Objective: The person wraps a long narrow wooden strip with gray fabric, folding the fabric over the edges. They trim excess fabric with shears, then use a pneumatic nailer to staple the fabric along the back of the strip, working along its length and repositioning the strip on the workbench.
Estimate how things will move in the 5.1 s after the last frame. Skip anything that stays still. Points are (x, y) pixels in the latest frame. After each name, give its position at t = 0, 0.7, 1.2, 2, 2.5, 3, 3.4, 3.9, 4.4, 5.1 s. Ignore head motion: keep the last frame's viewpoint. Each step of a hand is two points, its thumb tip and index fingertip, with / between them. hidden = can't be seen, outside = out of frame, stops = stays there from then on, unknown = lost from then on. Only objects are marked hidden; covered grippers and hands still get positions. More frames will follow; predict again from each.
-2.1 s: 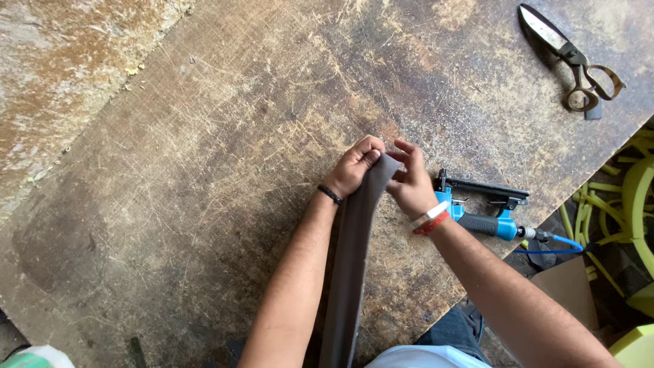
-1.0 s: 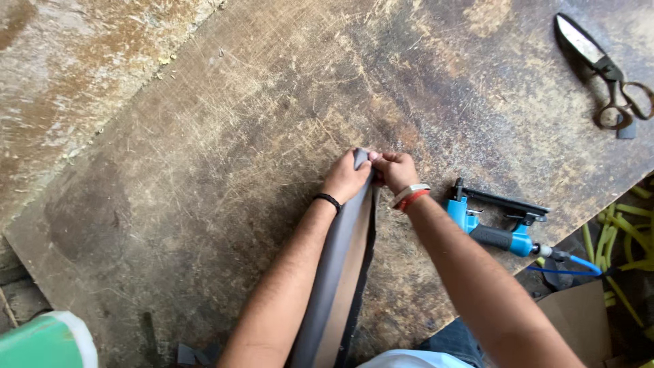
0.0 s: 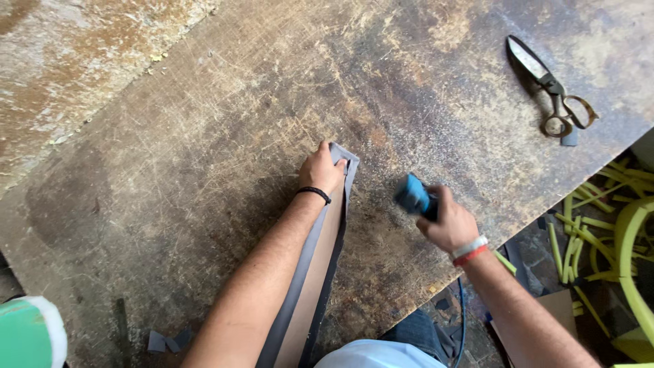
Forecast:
wooden strip wrapped in gray fabric: (314, 276) (311, 276) (296, 285) (331, 195) (346, 170) (350, 198) (351, 210) (351, 203) (344, 195) (358, 187)
blue pneumatic stapler: (424, 202) (378, 166) (408, 186) (420, 213) (420, 213) (420, 213) (420, 213) (420, 213) (420, 213) (415, 208)
left hand: (344, 162)/(327, 144) (342, 164)/(324, 146) (313, 210)/(291, 181) (287, 205)/(283, 197) (260, 282)/(263, 285) (287, 299)/(273, 281) (287, 299)/(281, 274) (285, 289)/(282, 283) (276, 292)/(265, 272) (289, 293)/(275, 263)
right hand: (421, 223)/(431, 194) (371, 174)/(377, 176) (396, 204)/(406, 175) (354, 271)/(353, 254) (319, 299)/(315, 282) (274, 294)/(260, 280) (282, 297)/(274, 291) (293, 280)/(298, 280) (278, 288)/(279, 283) (388, 222)/(407, 197)

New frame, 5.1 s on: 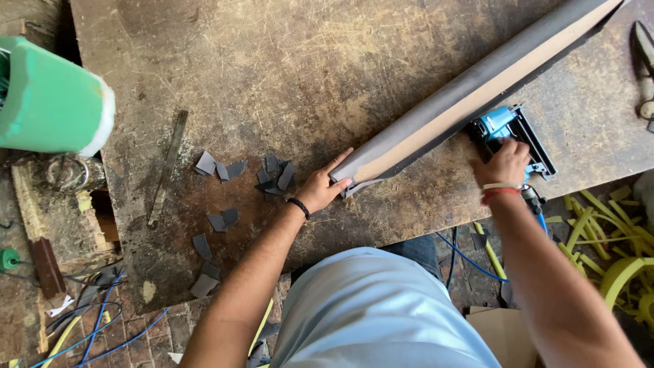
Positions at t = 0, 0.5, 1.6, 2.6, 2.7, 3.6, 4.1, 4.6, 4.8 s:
wooden strip wrapped in gray fabric: (478, 92) (476, 92) (470, 91) (387, 139) (387, 136) (393, 143) (392, 140) (399, 133) (401, 132)
blue pneumatic stapler: (509, 141) (486, 147) (372, 194) (533, 146) (541, 132) (492, 140) (476, 152) (398, 183) (393, 179)
left hand: (351, 182)/(349, 149) (352, 181)/(350, 146) (349, 181)/(347, 146) (446, 153)/(444, 144) (443, 152)/(442, 146) (434, 145)/(424, 141) (347, 196)/(339, 193) (344, 179)/(332, 177) (344, 175)/(335, 175)
right hand: (466, 155)/(499, 134) (466, 168)/(487, 154) (371, 212)/(382, 208) (516, 162)/(524, 171) (521, 150)/(527, 157) (491, 160)/(496, 154) (472, 170)/(477, 171) (401, 202)/(407, 191) (396, 198)/(408, 189)

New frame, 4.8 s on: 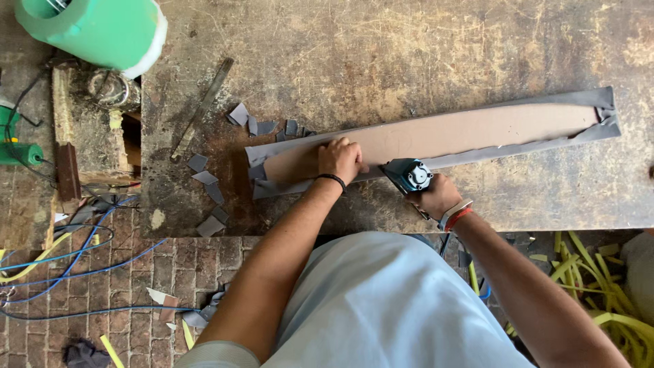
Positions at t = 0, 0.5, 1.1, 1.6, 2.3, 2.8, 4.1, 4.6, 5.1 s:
wooden strip wrapped in gray fabric: (431, 138) (432, 140) (419, 156) (440, 150) (464, 156) (456, 153) (432, 147) (428, 146) (435, 152)
blue pneumatic stapler: (412, 180) (411, 180) (540, 209) (572, 208) (572, 208) (572, 208) (600, 105) (567, 122) (581, 157)
left hand: (366, 165)/(357, 162) (370, 171)/(357, 165) (433, 137)/(427, 118) (430, 153)/(425, 155) (505, 121)/(496, 109) (557, 99)/(568, 64) (507, 102)/(533, 59) (498, 109)/(532, 58) (523, 113)/(533, 68)
right hand: (409, 199)/(422, 194) (412, 197)/(421, 189) (512, 219)/(533, 192) (556, 119)/(535, 126) (559, 103)/(541, 103) (544, 104)/(532, 104) (579, 104)/(576, 109) (548, 121)/(542, 129) (523, 139)/(519, 140)

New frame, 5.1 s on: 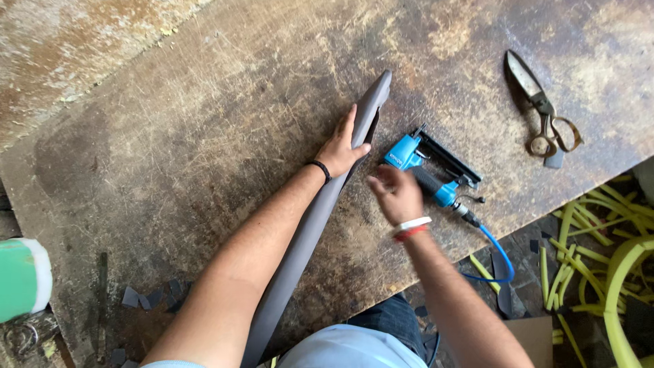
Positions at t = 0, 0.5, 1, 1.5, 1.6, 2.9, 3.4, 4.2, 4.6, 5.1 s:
wooden strip wrapped in gray fabric: (317, 218) (331, 217) (319, 222) (310, 225) (308, 227) (266, 223) stops
blue pneumatic stapler: (429, 169) (429, 169) (429, 169) (429, 165) (421, 166) (364, 212) (225, 227) (56, 300) (73, 304) (80, 306)
left hand: (369, 145)/(352, 103) (323, 221)/(321, 189) (343, 181)/(332, 144) (334, 190)/(329, 145) (332, 189)/(327, 144) (335, 217)/(312, 179) (204, 274)/(198, 266) outside outside outside
right hand: (373, 177)/(377, 173) (366, 172)/(357, 180) (353, 160)/(347, 166) (412, 179)/(435, 145) (407, 177)/(426, 151) (364, 207)/(350, 195) (240, 211)/(227, 202) (89, 277)/(87, 267) (101, 284)/(103, 275) (110, 287)/(109, 278)

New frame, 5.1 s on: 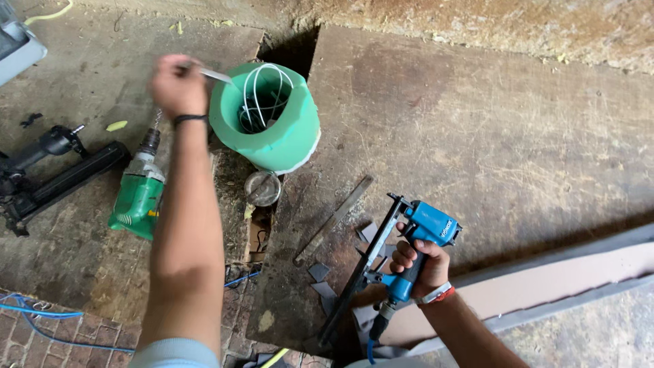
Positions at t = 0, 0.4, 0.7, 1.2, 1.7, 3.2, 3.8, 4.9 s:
wooden strip wrapped in gray fabric: (542, 286) (542, 286) (542, 286) (542, 286) (542, 286) (534, 283) (526, 294) (569, 306)
blue pneumatic stapler: (411, 246) (422, 257) (450, 271) (465, 291) (494, 330) (611, 324) outside outside
strip of staples: (211, 74) (343, 199) (356, 201) stops
strip of staples: hidden hidden hidden (434, 259) (469, 321) hidden hidden hidden
left hand: (198, 63)/(189, 55) (333, 187)/(331, 172) (348, 189)/(351, 182) (409, 264)/(403, 259) (457, 314)/(457, 310) (519, 307)/(509, 284) (511, 278)/(503, 274) (653, 313)/outside
right hand: (419, 242)/(400, 227) (433, 253)/(414, 234) (462, 272)/(443, 249) (482, 297)/(462, 271) (513, 346)/(491, 311) (605, 350)/(611, 330) (610, 353)/(631, 345) (624, 306)/(615, 296)

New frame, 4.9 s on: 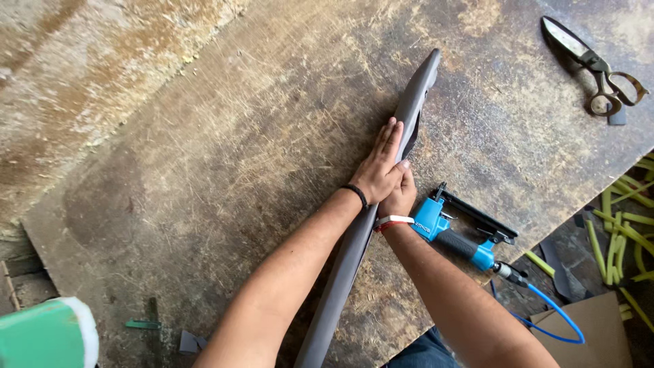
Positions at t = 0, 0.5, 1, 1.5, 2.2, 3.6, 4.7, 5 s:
wooden strip wrapped in gray fabric: (368, 210) (353, 227) (347, 233) (346, 229) (359, 195) (365, 207) (358, 206) (353, 209)
blue pneumatic stapler: (460, 230) (456, 226) (441, 191) (416, 186) (463, 198) (463, 198) (410, 195) (405, 215)
left hand: (403, 163)/(394, 124) (376, 196)/(367, 147) (371, 192)/(362, 145) (364, 195)/(356, 146) (379, 164)/(362, 123) (371, 206)/(357, 161) (360, 206)/(349, 158) (360, 214)/(347, 158)
right hand: (398, 169)/(389, 167) (410, 231)/(429, 210) (433, 197)/(437, 190) (407, 192)/(412, 194) (405, 205)/(404, 200) (386, 181)/(386, 187) (402, 200)/(409, 203) (396, 219)/(401, 222)

